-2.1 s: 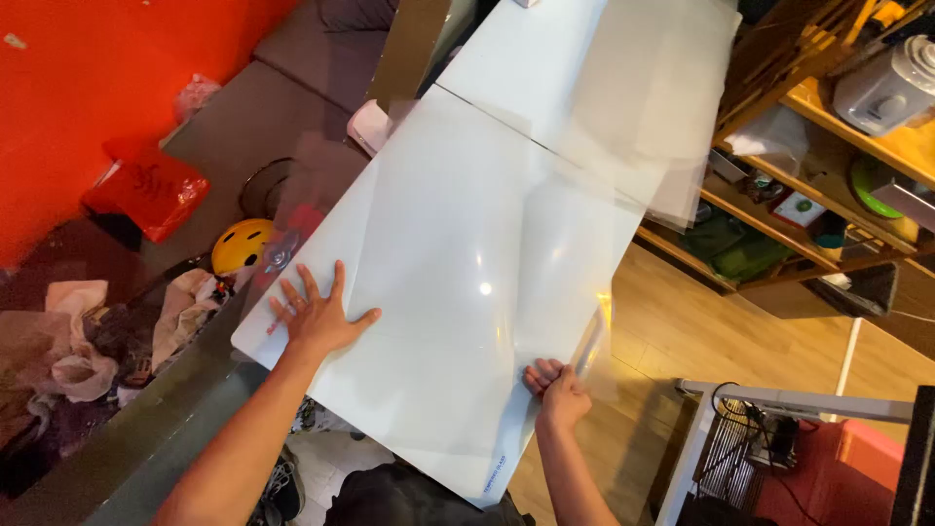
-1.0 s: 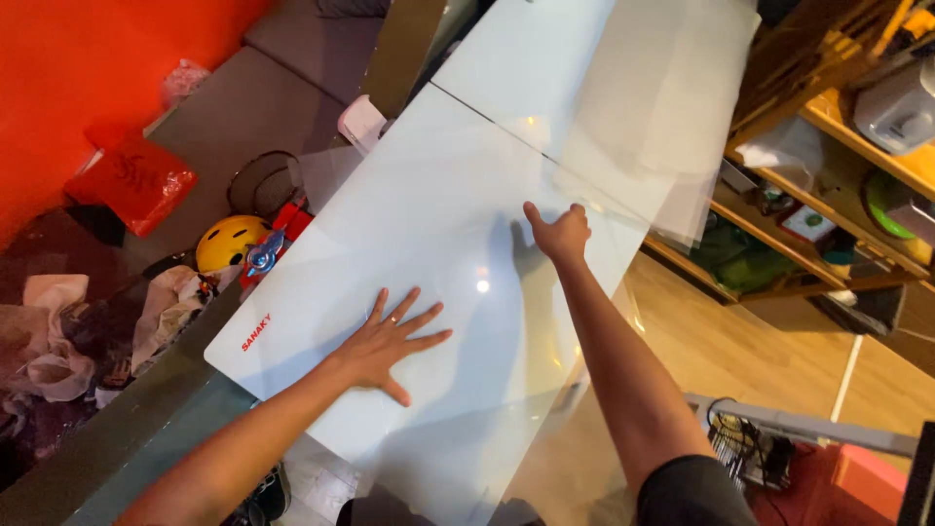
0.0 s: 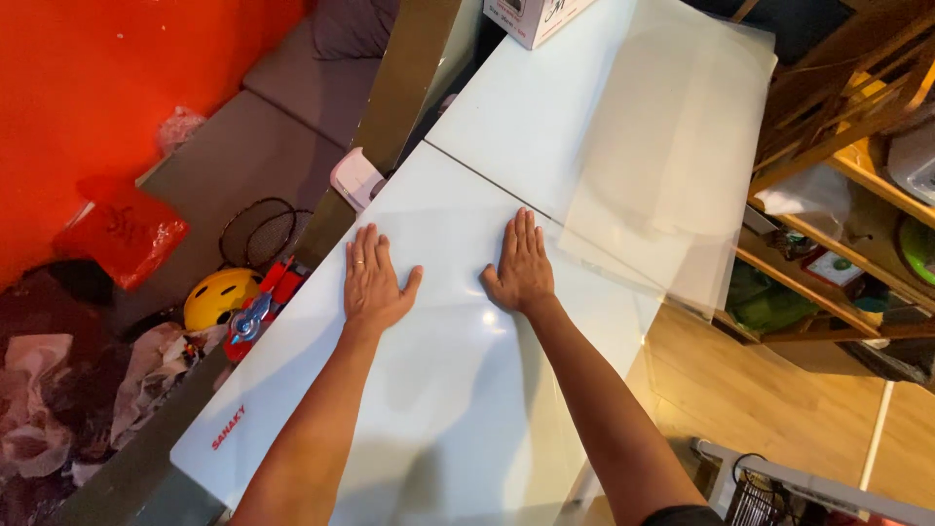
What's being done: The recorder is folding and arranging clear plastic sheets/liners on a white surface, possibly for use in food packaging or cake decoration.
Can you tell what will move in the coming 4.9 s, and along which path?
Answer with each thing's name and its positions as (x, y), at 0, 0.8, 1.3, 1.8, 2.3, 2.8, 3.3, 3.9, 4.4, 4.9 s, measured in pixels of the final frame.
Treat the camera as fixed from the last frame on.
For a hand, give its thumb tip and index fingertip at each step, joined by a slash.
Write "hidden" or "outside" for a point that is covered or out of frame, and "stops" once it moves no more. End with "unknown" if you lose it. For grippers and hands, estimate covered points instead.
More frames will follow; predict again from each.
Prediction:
clear creased plastic box sheet: (446, 387) (455, 399) (479, 402) (468, 403) (467, 386) (456, 391) (486, 400) (493, 408) (491, 413) (488, 389)
left hand: (418, 269)/(380, 231) (352, 251)/(340, 260) outside/(450, 433) outside/(432, 402) outside/(427, 401) outside/(424, 401) (299, 454)/(239, 447) (449, 483)/(438, 463) (481, 495)/(458, 420) (490, 488)/(451, 414)
right hand: (493, 264)/(516, 219) (557, 243)/(563, 233) (647, 389)/(707, 388) (608, 434)/(585, 390) (492, 376)/(566, 318) (501, 505)/(569, 426) (604, 494)/(606, 481) (621, 472)/(611, 453) (522, 513)/outside (387, 331)/(394, 285)

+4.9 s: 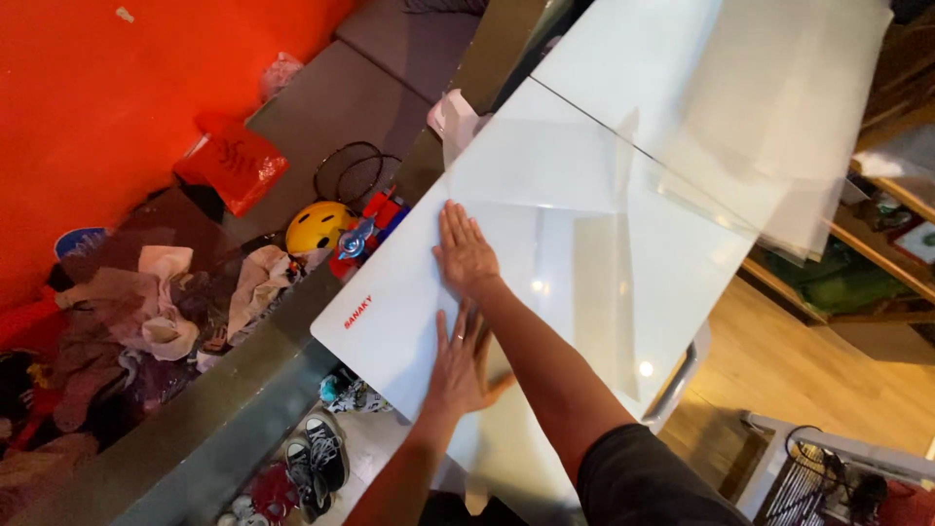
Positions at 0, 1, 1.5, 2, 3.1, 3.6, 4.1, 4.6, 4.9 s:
clear creased plastic box sheet: (519, 300) (525, 257) (516, 270) (515, 272) (533, 271) (553, 284) (529, 278) (522, 289) (522, 286)
left hand: (515, 374)/(488, 313) (396, 315)/(362, 302) (412, 401)/(403, 373) (476, 423)/(435, 365) (416, 410)/(381, 385) (636, 456)/(656, 419) (549, 419)/(549, 398) (635, 370)/(616, 356) (629, 362)/(616, 354)
right hand: (435, 248)/(444, 210) (612, 423)/(667, 426) (603, 442)/(619, 415) (571, 445)/(587, 430) (638, 422)/(630, 417) (649, 440)/(646, 421) (615, 371)/(657, 345) (657, 344)/(630, 336) (650, 340)/(624, 340)

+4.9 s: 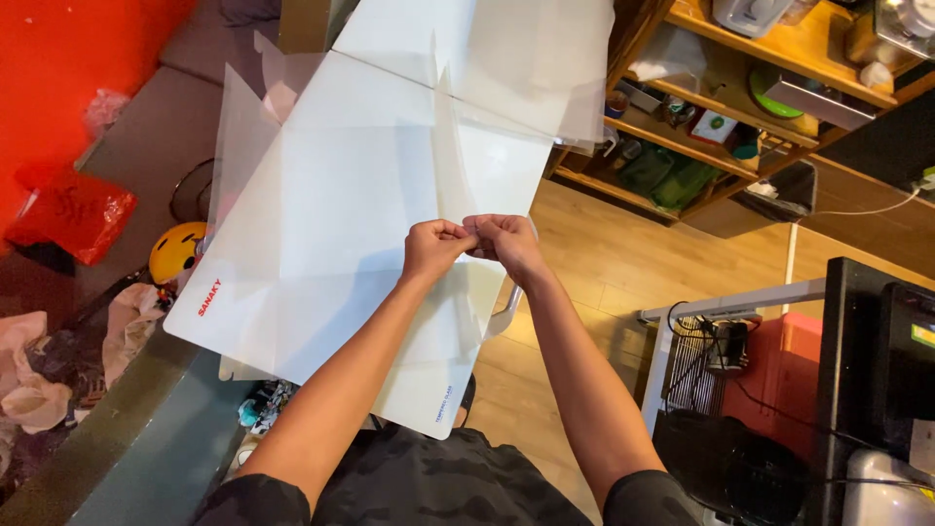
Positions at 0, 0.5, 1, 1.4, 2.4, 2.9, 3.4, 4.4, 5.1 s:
clear creased plastic box sheet: (362, 202) (365, 202) (364, 205) (363, 207) (367, 205) (366, 205) (373, 212) (373, 215) (385, 230)
thin clear protective film: hidden hidden hidden hidden hidden (452, 227) (452, 206) (453, 215) (462, 218)
left hand: (473, 240)/(465, 240) (474, 238)/(464, 240) (473, 233)/(464, 234) (469, 238)/(458, 241) (445, 217)/(440, 222) (448, 216)/(440, 222) (456, 207)/(443, 193) (461, 239)/(447, 224) (478, 243)/(469, 198)
right hand: (481, 216)/(465, 225) (482, 219)/(467, 226) (471, 219)/(463, 229) (477, 230)/(481, 232) (459, 223)/(479, 221) (476, 220)/(491, 227) (487, 227)/(492, 196) (497, 226)/(502, 194) (474, 239)/(489, 224)

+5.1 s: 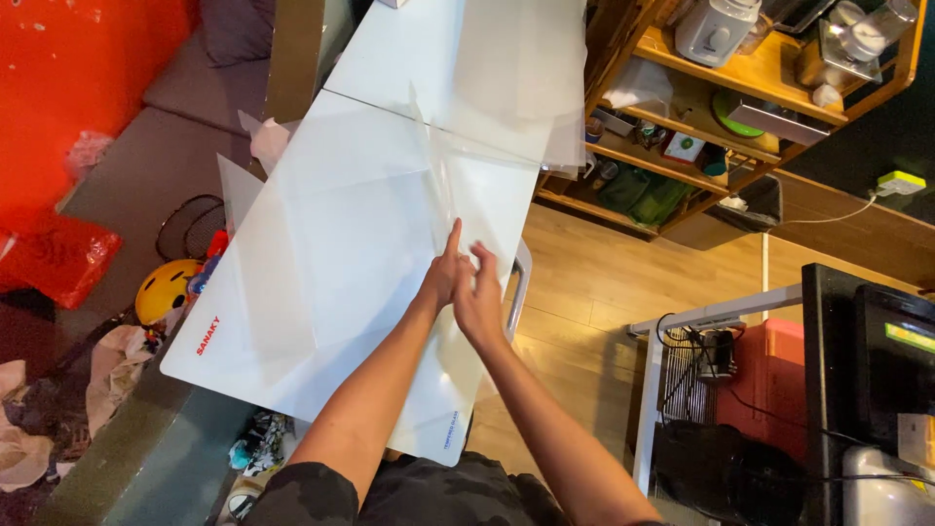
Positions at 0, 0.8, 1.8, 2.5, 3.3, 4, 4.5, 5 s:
clear creased plastic box sheet: (373, 256) (385, 262) (356, 277) (355, 281) (355, 275) (348, 277) (348, 275) (343, 268)
thin clear protective film: (449, 241) (458, 265) (423, 270) (416, 263) (409, 258) (405, 257) stops
left hand: (465, 265)/(454, 221) (451, 272)/(448, 230) (410, 249)/(387, 255) (411, 268)/(409, 272) (406, 268)/(407, 271) (402, 272)/(402, 262) stops
right hand: (462, 261)/(476, 246) (481, 177)/(470, 180) (443, 234)/(451, 229) (443, 216)/(441, 212) (452, 176)/(461, 173) (480, 166)/(477, 166) (485, 173)/(474, 162) (489, 174)/(476, 180)

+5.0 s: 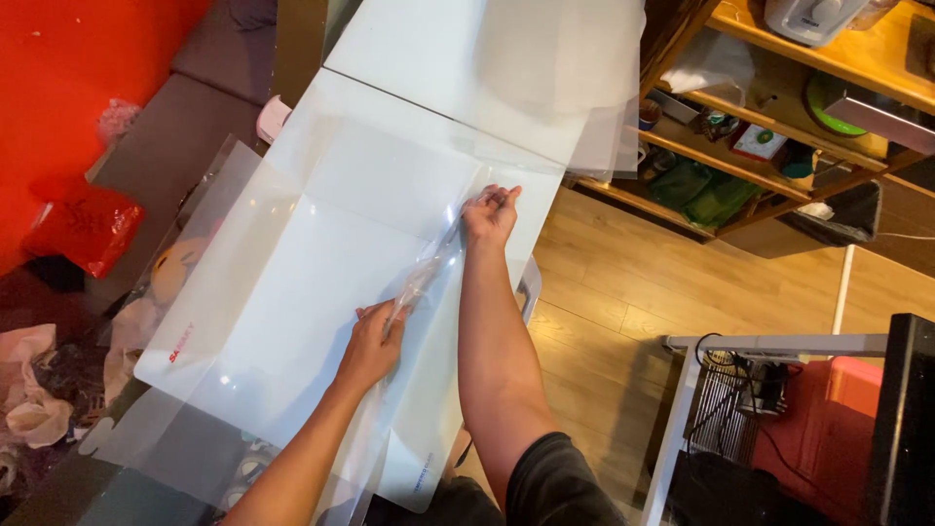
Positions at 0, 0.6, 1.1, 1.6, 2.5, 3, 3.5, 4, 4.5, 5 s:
clear creased plastic box sheet: (348, 300) (355, 281) (374, 276) (395, 283) (397, 328) (397, 341) (397, 338) (394, 335) (388, 333) (398, 311)
thin clear protective film: (409, 295) (369, 250) (400, 312) (471, 285) (445, 257) (459, 259) (461, 243) (462, 250) (457, 240) (447, 256)
left hand: (402, 316)/(407, 307) (345, 246)/(340, 250) (491, 323)/(459, 272) (470, 249)/(487, 253) (424, 260)/(447, 251) (438, 277)/(448, 270) (437, 250)/(442, 252) (442, 265)/(449, 265) (437, 262)/(440, 263) (443, 228)/(425, 200)
right hand: (521, 188)/(506, 196) (521, 217)/(497, 230) (503, 291)/(485, 299) (551, 275)/(545, 254) (486, 219)/(481, 195) (504, 208)/(520, 180) (524, 205)/(532, 166) (540, 160)/(543, 161) (550, 163)/(555, 167) (466, 257)/(471, 260)

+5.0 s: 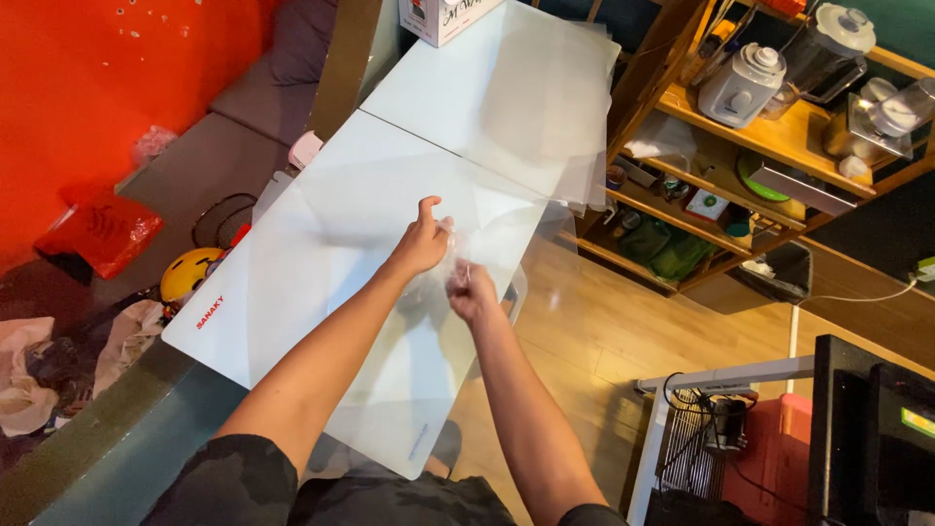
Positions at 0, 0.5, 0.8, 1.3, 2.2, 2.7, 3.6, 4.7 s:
clear creased plastic box sheet: (402, 300) (389, 318) (382, 297) (382, 301) (389, 301) (387, 314) (390, 317) (395, 301)
thin clear protective film: (450, 248) (453, 266) (444, 273) (433, 281) (433, 269) (423, 290) (416, 300) (394, 296)
left hand: (449, 223)/(435, 201) (455, 263)/(448, 264) (445, 268)/(442, 269) (433, 264)/(436, 261) (425, 258)/(436, 233) (427, 264)/(435, 236) (415, 291)/(421, 264) (425, 252)/(420, 216)
right hand: (462, 263)/(467, 264) (470, 257)/(463, 250) (462, 227)/(454, 232) (474, 232)/(467, 228) (479, 242)/(474, 241) (471, 237)/(464, 233) (479, 218)/(467, 217) (443, 219)/(444, 222)

